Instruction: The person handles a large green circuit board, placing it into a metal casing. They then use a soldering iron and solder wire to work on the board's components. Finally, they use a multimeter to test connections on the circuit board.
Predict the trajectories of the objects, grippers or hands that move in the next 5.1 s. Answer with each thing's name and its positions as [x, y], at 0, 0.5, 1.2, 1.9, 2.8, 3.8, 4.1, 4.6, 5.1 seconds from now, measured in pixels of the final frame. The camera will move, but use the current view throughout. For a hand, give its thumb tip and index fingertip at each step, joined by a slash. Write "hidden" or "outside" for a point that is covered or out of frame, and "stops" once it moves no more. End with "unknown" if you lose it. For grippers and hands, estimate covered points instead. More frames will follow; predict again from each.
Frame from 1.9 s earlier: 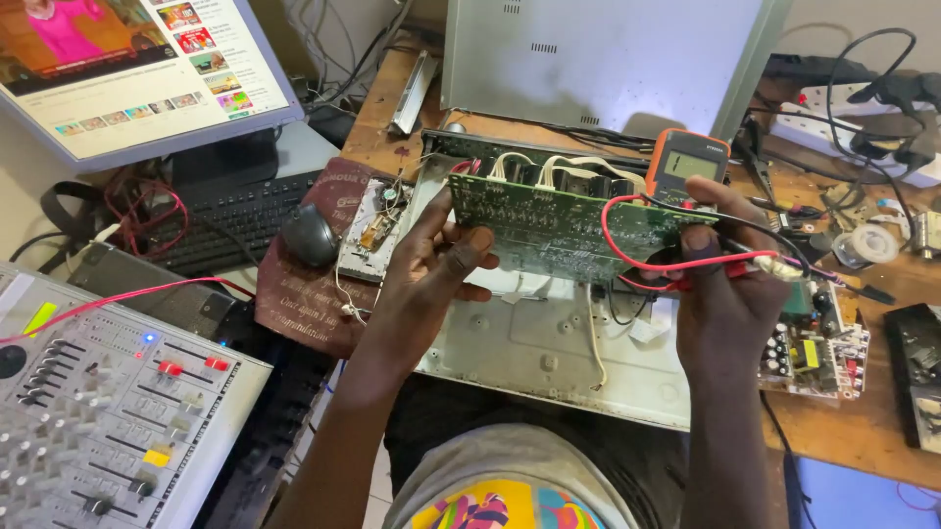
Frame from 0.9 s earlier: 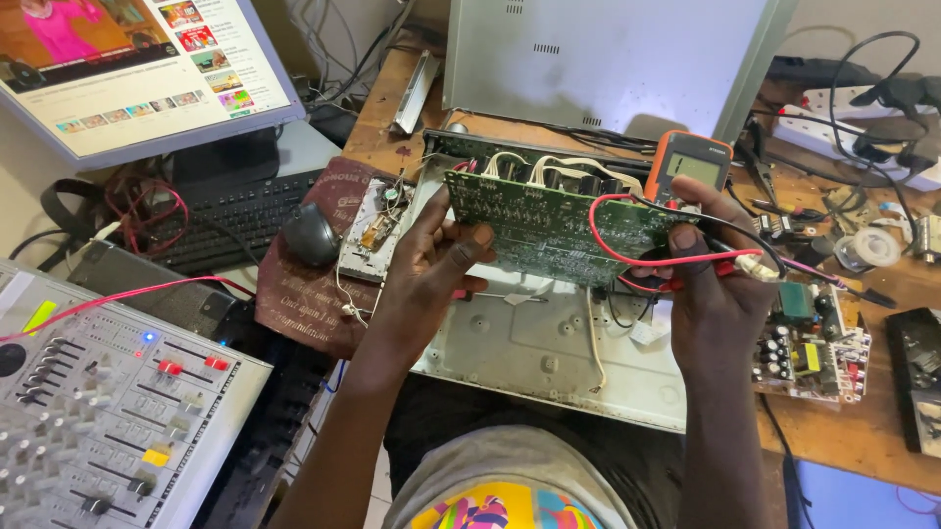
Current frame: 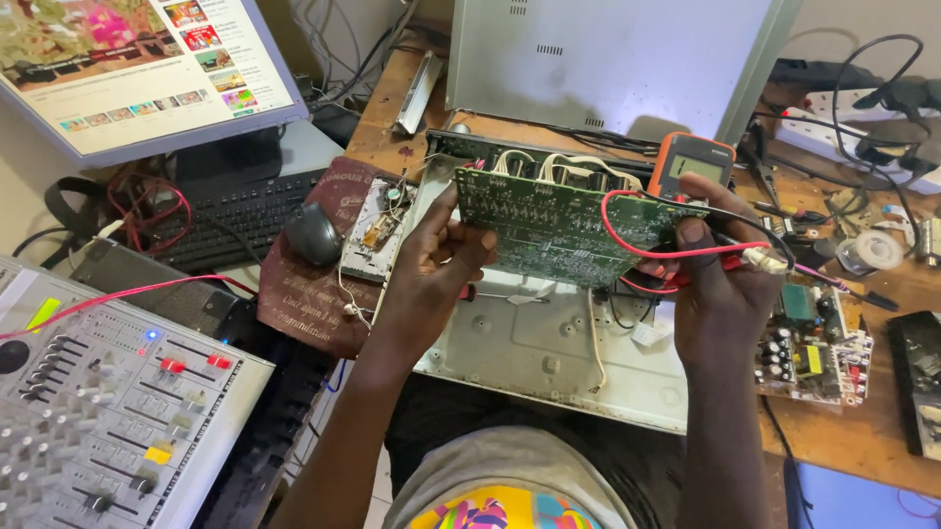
large green circuit board: [570, 226] [573, 228] [565, 230] [564, 227] [550, 224] [537, 203] [538, 236] [584, 252] [613, 241]
red and black multimeter probes: [735, 260] [739, 245] [738, 229] [738, 225] [763, 219] [672, 255] [639, 257] [707, 225] [723, 227]
left hand: [488, 238]/[453, 182] [487, 234]/[460, 181] [478, 230]/[458, 184] [477, 227]/[456, 182] [461, 207]/[459, 205] [434, 178]/[433, 179] [421, 218]/[420, 189] [480, 260]/[485, 247] [555, 312]/[554, 296]
right hand: [688, 225]/[685, 184] [691, 209]/[689, 177] [684, 198]/[681, 163] [684, 193]/[682, 160] [751, 181]/[719, 159] [655, 242]/[649, 229] [655, 254]/[611, 246] [674, 243]/[671, 210] [680, 247]/[687, 210]

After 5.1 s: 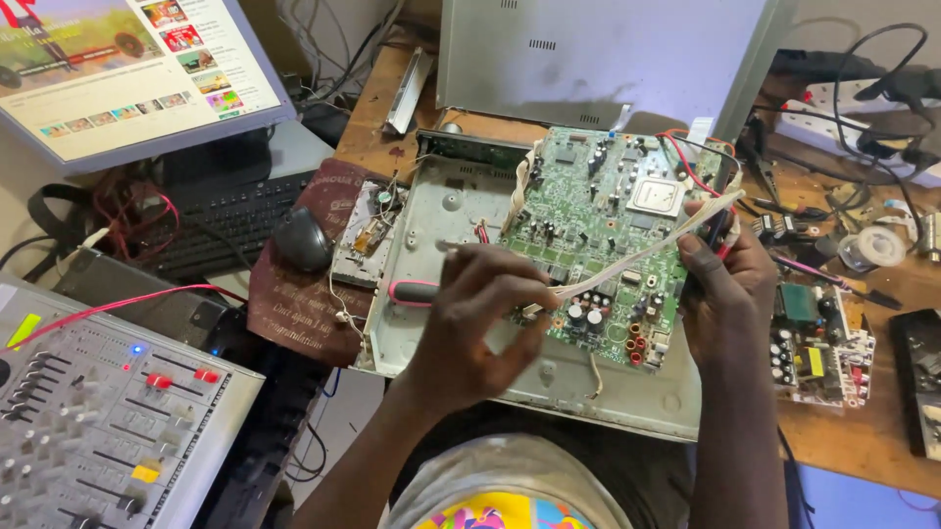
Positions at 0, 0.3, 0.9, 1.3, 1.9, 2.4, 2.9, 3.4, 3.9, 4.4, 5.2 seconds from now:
large green circuit board: [610, 242] [615, 242] [605, 233] [609, 232] [579, 246] [477, 223] [474, 248] [524, 280] [552, 290] [556, 282] [541, 278]
orange digital multimeter: [713, 153] [713, 153] [713, 153] [713, 153] [713, 153] [713, 153] [680, 213] outside [615, 73] [600, 95] [603, 94]
red and black multimeter probes: [723, 228] [727, 227] [717, 198] [684, 155] [802, 151] [756, 167] [738, 199] outside [612, 40] [604, 70] [604, 103]
left hand: [551, 320]/[549, 304] [594, 340]/[599, 317] [619, 353]/[619, 313] [627, 342]/[633, 308] [475, 278]/[478, 259] [396, 283]/[396, 241] [397, 293]/[379, 248] [423, 294]/[427, 276] [464, 293]/[478, 268] [469, 285]/[474, 291] [454, 286]/[466, 254]
right hand: [680, 249]/[686, 210] [686, 246]/[693, 217] [681, 213]/[679, 186] [670, 185]/[648, 167] [806, 134]/[783, 127] [729, 180]/[740, 182] [661, 207]/[681, 223] [724, 15]/outside [615, 74]/[632, 77] [614, 80]/[606, 57] [614, 125]/[631, 69]

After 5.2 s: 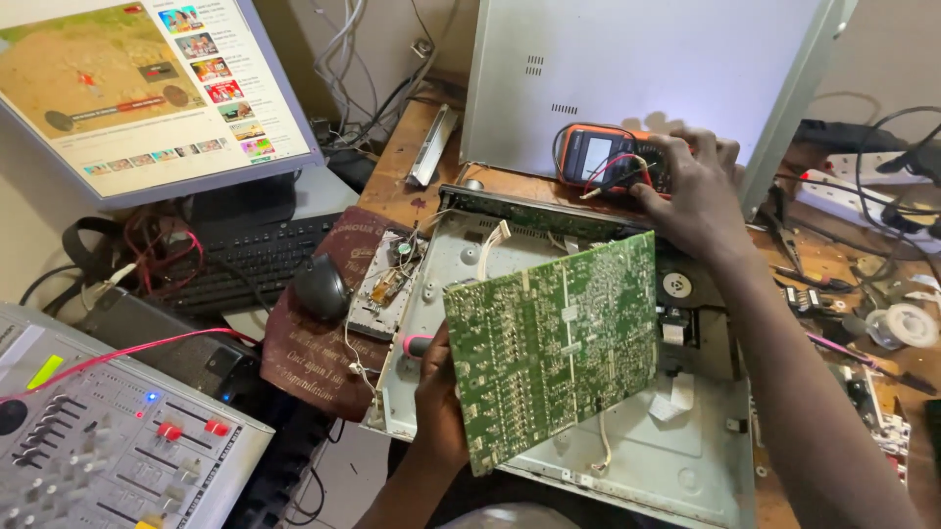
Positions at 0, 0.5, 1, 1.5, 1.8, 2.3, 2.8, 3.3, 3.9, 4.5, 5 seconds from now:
large green circuit board: [556, 348] [571, 257] [616, 236] [623, 245] [625, 254] [622, 256] [624, 256] [626, 256] [623, 266] [639, 315] [626, 328]
left hand: [467, 352]/[481, 318] [464, 227]/[482, 207] [502, 255]/[506, 238] [512, 265]/[506, 233] [511, 272]/[510, 242] [513, 280]/[507, 244] [514, 279]/[506, 246] [513, 276]/[508, 245] [515, 281]/[510, 256] [534, 329]/[526, 306] [526, 335]/[516, 304]
right hand: [631, 194]/[649, 141] [666, 238]/[653, 227] [706, 238]/[711, 224] [710, 249]/[717, 259] [712, 261]/[701, 269] [710, 273]/[692, 272] [707, 274]/[694, 274] [711, 274]/[726, 267] [702, 272]/[702, 281] [728, 326]/[726, 336] [700, 336]/[739, 330]

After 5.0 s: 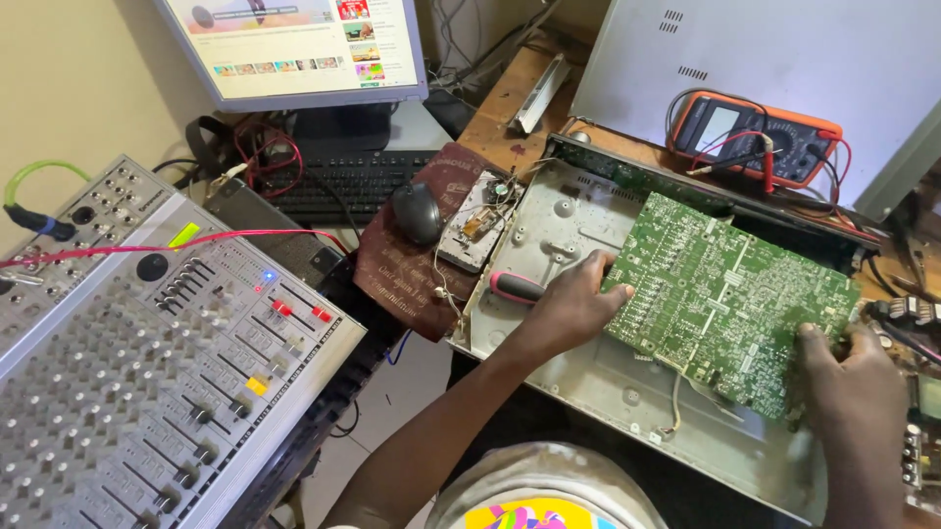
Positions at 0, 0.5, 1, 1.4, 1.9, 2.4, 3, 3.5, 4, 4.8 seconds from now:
large green circuit board: [729, 303] [723, 308] [723, 308] [718, 307] [722, 318] stops
left hand: [630, 288]/[615, 260] [630, 293]/[614, 261] [629, 291]/[610, 253] [623, 294]/[609, 260] [623, 312]/[610, 280] [608, 298]/[611, 284] [601, 357]/[599, 333] [624, 351]/[602, 329] [609, 346]/[607, 300] [600, 360]/[600, 301]
right hand: [808, 325]/[849, 329] [798, 323]/[842, 325] [795, 323]/[841, 326] [798, 329]/[843, 322] [803, 328]/[850, 316] [802, 329]/[851, 316] [812, 354]/[843, 333] [809, 358]/[841, 337] [810, 358]/[842, 336] [822, 365]/[845, 343]

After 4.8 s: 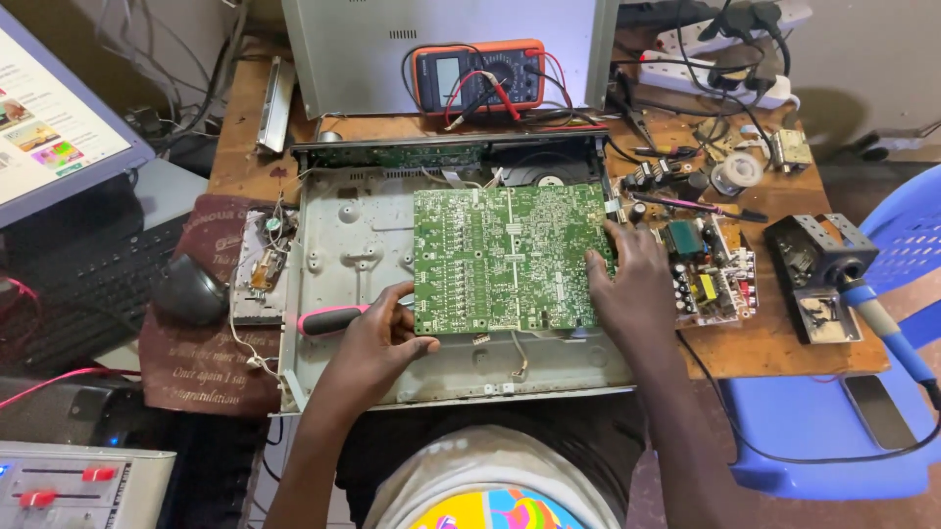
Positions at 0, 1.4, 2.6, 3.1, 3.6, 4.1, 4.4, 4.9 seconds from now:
large green circuit board: [512, 259] [510, 257] [507, 254] [535, 270] [499, 272] [491, 259] [488, 235] [485, 200]
left hand: [430, 344]/[411, 288] [422, 355]/[411, 275] [415, 264]/[401, 227] [377, 287]/[362, 285] [364, 309]/[375, 335] [356, 273]/[356, 302] [368, 313]/[379, 287] [490, 304]/[475, 271]
right hand: [592, 258]/[604, 228] [498, 308]/[492, 272] [571, 266]/[601, 222] [641, 261]/[666, 258] [637, 280]/[629, 239] [622, 286]/[612, 226] [612, 291]/[623, 237] [576, 292]/[609, 224]

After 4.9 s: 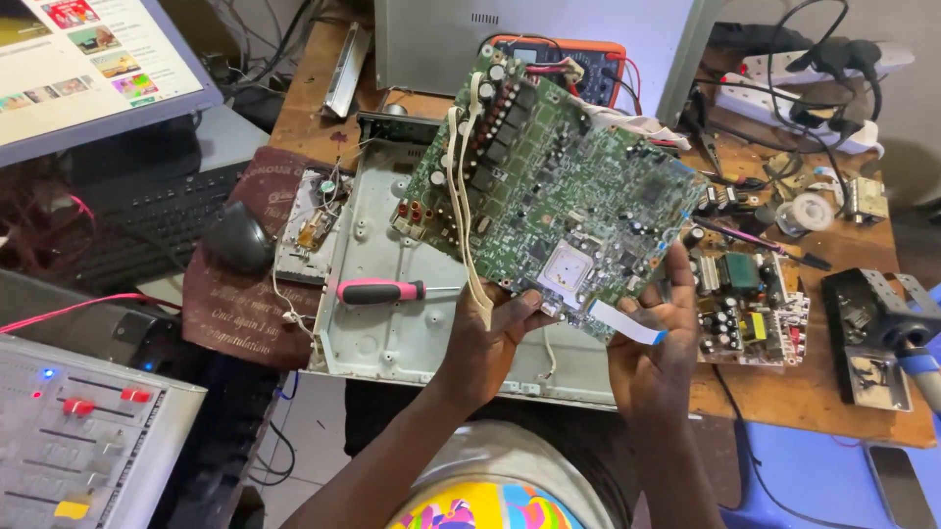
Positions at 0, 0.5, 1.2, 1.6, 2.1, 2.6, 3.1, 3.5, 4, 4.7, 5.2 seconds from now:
large green circuit board: [551, 194] [551, 186] [555, 179] [554, 183] [558, 187] [539, 203] [540, 226] [539, 235] [551, 241] [557, 236] [577, 239]
left hand: [536, 299]/[524, 264] [532, 291]/[523, 260] [531, 295]/[519, 262] [530, 293]/[519, 264] [535, 298]/[528, 273] [515, 317]/[458, 316] [501, 326]/[487, 298] [504, 327]/[459, 326] [501, 330]/[485, 304] [511, 331]/[466, 325] [533, 346]/[532, 317]
right hand: [631, 303]/[677, 240] [631, 309]/[652, 256] [634, 311]/[657, 263] [621, 305]/[651, 243] [638, 309]/[660, 262] [688, 225]/[752, 181] [664, 224]/[682, 197] [651, 245]/[669, 206] [643, 233]/[658, 225] [650, 240]/[665, 227] [661, 253]/[678, 237]

